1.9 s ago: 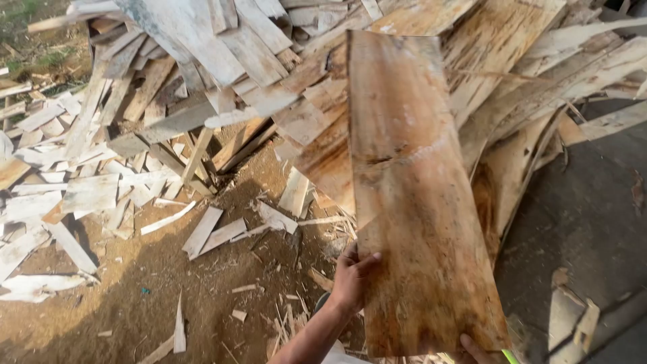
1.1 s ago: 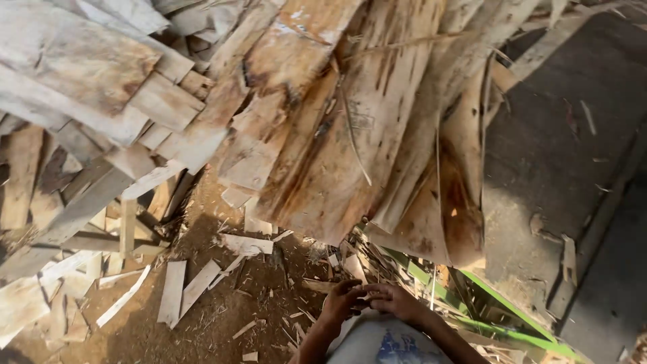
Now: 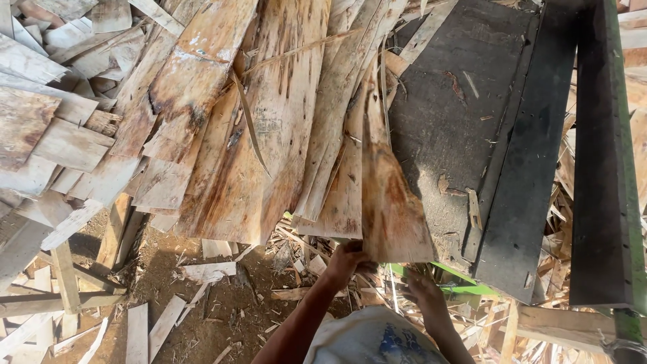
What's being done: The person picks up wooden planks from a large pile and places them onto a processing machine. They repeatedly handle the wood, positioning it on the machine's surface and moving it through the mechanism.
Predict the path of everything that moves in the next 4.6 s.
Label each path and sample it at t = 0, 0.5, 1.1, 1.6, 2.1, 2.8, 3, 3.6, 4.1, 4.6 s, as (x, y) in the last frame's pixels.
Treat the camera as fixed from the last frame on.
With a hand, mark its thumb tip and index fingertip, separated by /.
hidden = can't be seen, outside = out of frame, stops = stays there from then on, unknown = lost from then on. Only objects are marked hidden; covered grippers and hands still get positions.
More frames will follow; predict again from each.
small tapered reddish veneer piece: (392, 197) (400, 214) (477, 258) (459, 223) (429, 223) (446, 216) (488, 213) (492, 214) (488, 216) (525, 259)
green cutter blade lever: (609, 162) (609, 162) (609, 162) (609, 162) outside outside outside outside outside outside
left hand: (368, 253)/(373, 249) (371, 270)/(374, 261) (415, 264)/(422, 264) (394, 224)/(396, 226) (369, 208)/(370, 216) (398, 185)/(399, 186) (443, 178)/(438, 181) (455, 179)/(443, 182) (443, 192)/(433, 202) (473, 282)/(467, 276)
right hand: (407, 282)/(404, 278) (440, 261)/(414, 255) (459, 291)/(450, 281) (528, 344)/(496, 316) outside outside outside outside outside/(564, 353) outside/(611, 360)

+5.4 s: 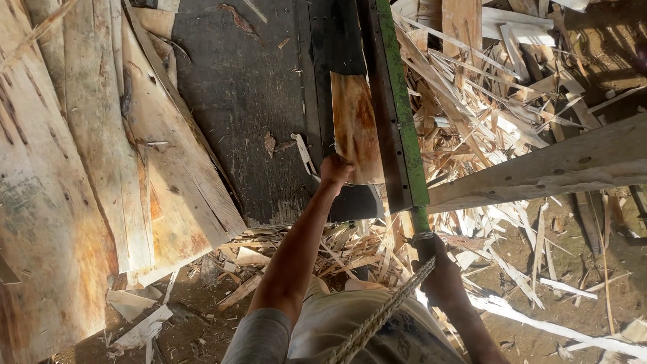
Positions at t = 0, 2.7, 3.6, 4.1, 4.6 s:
small tapered reddish veneer piece: (356, 126) outside stops
left hand: (352, 166)/(345, 167) (87, 299)/(100, 281) (83, 305)/(90, 293) (40, 320)/(46, 310) outside
right hand: (414, 261)/(427, 238) (273, 294)/(275, 286) (238, 283)/(244, 273) (167, 266)/(172, 254) outside

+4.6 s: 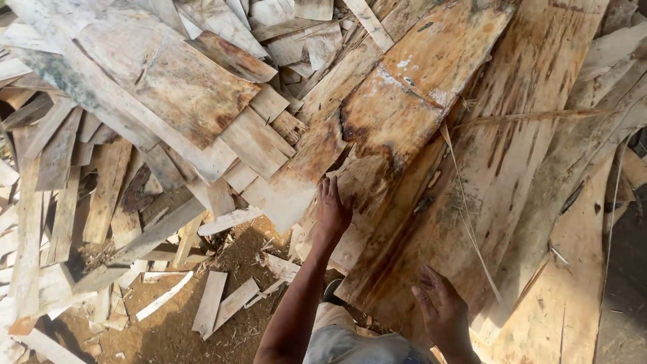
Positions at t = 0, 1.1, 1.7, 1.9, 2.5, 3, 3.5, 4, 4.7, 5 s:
jagged orange veneer sheet with white spots: (414, 93) (423, 95) (492, 170) (492, 179) (506, 216) (511, 224) (615, 329) outside (564, 321) (564, 327)
left hand: (355, 193)/(332, 174) (359, 149)/(354, 170) (404, 246)/(403, 209) (388, 243)/(390, 209) (394, 245)/(392, 210) (393, 274)/(399, 230) (430, 322)/(469, 303) outside (469, 310)/(463, 311) (461, 342)/(463, 338)
right hand: (417, 287)/(424, 265) (418, 206)/(427, 190) (505, 278)/(528, 278) (485, 277)/(501, 274) (487, 329)/(496, 328) (489, 319)/(495, 319) outside (628, 356)/outside outside outside

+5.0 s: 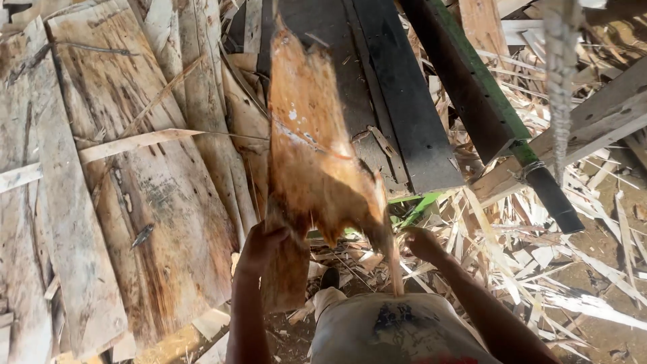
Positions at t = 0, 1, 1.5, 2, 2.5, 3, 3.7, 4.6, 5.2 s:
jagged orange veneer sheet with white spots: (313, 152) (248, 197) (296, 207) (386, 158) (395, 134) (397, 88) (433, 98) (415, 78) (401, 72)
long thin pale veneer strip: (106, 150) (135, 135) (360, 185) (508, 218) (540, 234) (540, 234) hidden hidden hidden
green cutter blade lever: (473, 91) (473, 91) (473, 91) (473, 91) (473, 91) (473, 91) (473, 91) outside (501, 37)
left hand: (287, 231)/(289, 226) (295, 299)/(285, 284) (316, 288)/(319, 276) (380, 248)/(381, 246) (373, 217)/(371, 214) (359, 188)/(370, 186) (426, 186)/(422, 183) (406, 153)/(402, 151) (400, 153)/(396, 150)
right hand: (403, 240)/(398, 231) (317, 146)/(322, 147) unknown

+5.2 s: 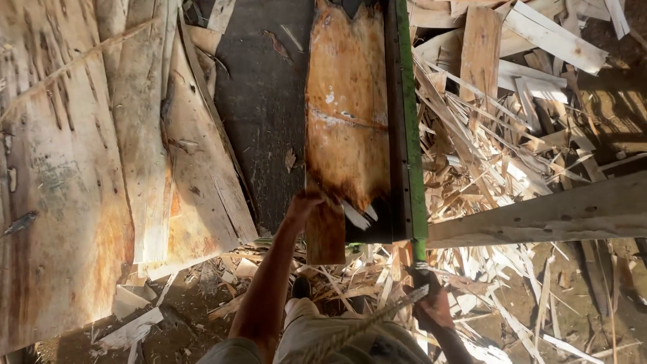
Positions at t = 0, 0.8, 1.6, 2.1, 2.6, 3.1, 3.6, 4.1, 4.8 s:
jagged orange veneer sheet with white spots: (348, 113) (322, 131) (329, 132) (340, 140) (360, 137) (366, 126) (365, 121) (358, 118) (341, 105)
green cutter blade lever: (407, 131) (419, 128) (415, 140) (428, 134) (428, 134) (429, 133) (437, 127) (414, 131) (441, 134)
left hand: (322, 198)/(322, 193) (316, 191)/(317, 179) (316, 206)/(284, 189) (316, 194)/(315, 188) (329, 194)/(328, 189) (336, 173)/(334, 175) (336, 171)/(335, 169) (333, 174)/(333, 172) (336, 139)/(333, 140)
right hand: (414, 293)/(419, 268) (421, 286)/(430, 275) (423, 280)/(427, 274) (387, 281)/(386, 268) (415, 308)/(411, 270) (429, 292)/(438, 275) (454, 279)/(458, 262) (422, 293)/(421, 280) (431, 286)/(439, 281)

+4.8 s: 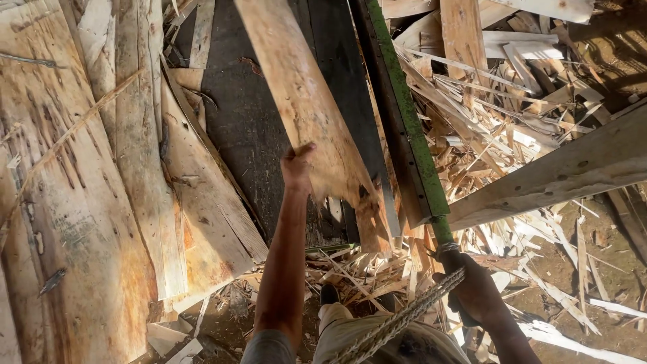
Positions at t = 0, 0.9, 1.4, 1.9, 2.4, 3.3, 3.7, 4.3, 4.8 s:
jagged orange veneer sheet with white spots: (308, 111) (265, 163) (266, 158) (270, 164) (251, 152) (182, 125) (253, 163) (258, 170) (256, 169)
green cutter blade lever: (409, 121) (424, 149) (424, 149) (424, 149) (424, 149) (401, 125) (394, 125) (390, 133) (390, 139)
left hand: (311, 146)/(310, 147) (272, 215)/(271, 211) (274, 203)/(279, 201) (280, 215)/(280, 210) (274, 191)/(268, 181) (270, 209)/(269, 215) (307, 178)/(297, 175) (310, 182)/(309, 184) (307, 180)/(302, 184)
right hand: (434, 272)/(441, 264) (402, 254)/(396, 258) (414, 243)/(410, 245) (462, 257)/(455, 253) (473, 302)/(479, 291) (469, 296)/(453, 268) (449, 280)/(441, 261) (438, 278)/(440, 259) (428, 276)/(437, 259)

